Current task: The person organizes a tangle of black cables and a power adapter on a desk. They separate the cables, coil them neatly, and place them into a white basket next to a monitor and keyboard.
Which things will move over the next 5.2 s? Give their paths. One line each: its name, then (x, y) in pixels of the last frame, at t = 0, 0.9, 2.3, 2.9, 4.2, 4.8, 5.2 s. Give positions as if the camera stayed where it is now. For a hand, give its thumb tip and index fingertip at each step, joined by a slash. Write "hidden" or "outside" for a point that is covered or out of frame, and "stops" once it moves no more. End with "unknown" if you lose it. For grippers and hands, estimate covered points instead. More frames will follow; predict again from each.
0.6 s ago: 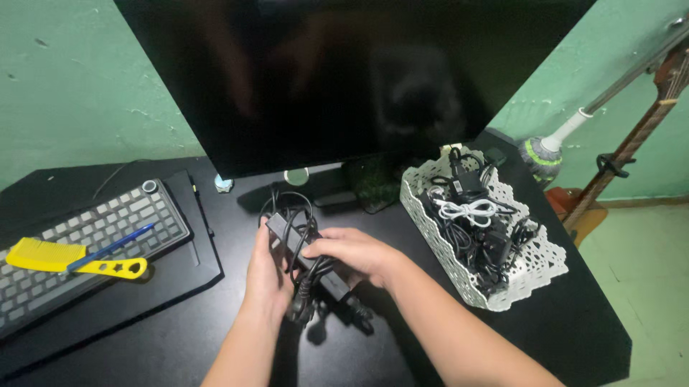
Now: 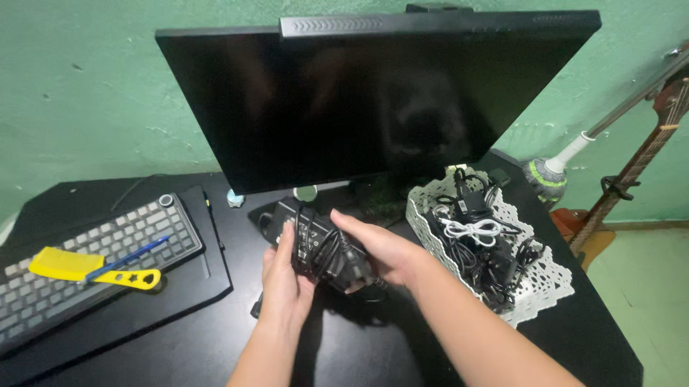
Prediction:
black power adapter with cables: (319, 247) (294, 263) (306, 240) (329, 218) (319, 162) (334, 189) (350, 254)
left hand: (288, 227)/(292, 229) (255, 250)/(284, 245) (258, 235)/(286, 233) (282, 270)/(274, 248) (305, 295)/(310, 279) (272, 269)/(284, 296) (202, 184)/(218, 200)
right hand: (334, 215)/(324, 243) (346, 238)/(338, 241) (316, 234)/(317, 216) (349, 198)/(339, 195) (358, 137)/(337, 127) (357, 173)/(344, 172) (361, 238)/(346, 230)

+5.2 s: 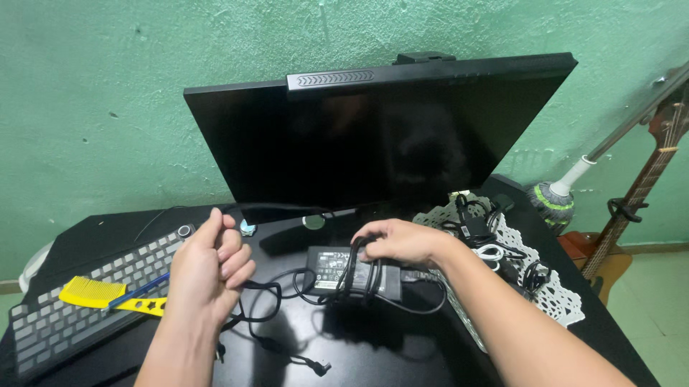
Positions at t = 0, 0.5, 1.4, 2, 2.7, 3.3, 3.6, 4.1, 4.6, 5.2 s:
black power adapter with cables: (353, 274) (362, 244) (377, 268) (332, 228) (324, 252) (343, 214) (346, 208) (364, 187) (398, 193) (357, 233)
left hand: (216, 213)/(231, 227) (258, 276)/(264, 284) (301, 231)/(300, 237) (305, 267)/(303, 250) (316, 236)/(311, 234) (338, 265)/(333, 258) (326, 266)/(309, 264) (354, 308)/(351, 306) (237, 293)/(249, 305) (305, 217)/(307, 203)
right hand: (363, 258)/(350, 251) (380, 230)/(361, 215) (382, 250)/(374, 223) (356, 217)/(337, 208) (349, 264)/(337, 245) (337, 207)/(341, 189) (338, 198)/(348, 183) (374, 161)/(371, 158) (388, 171)/(397, 161) (335, 235)/(321, 207)

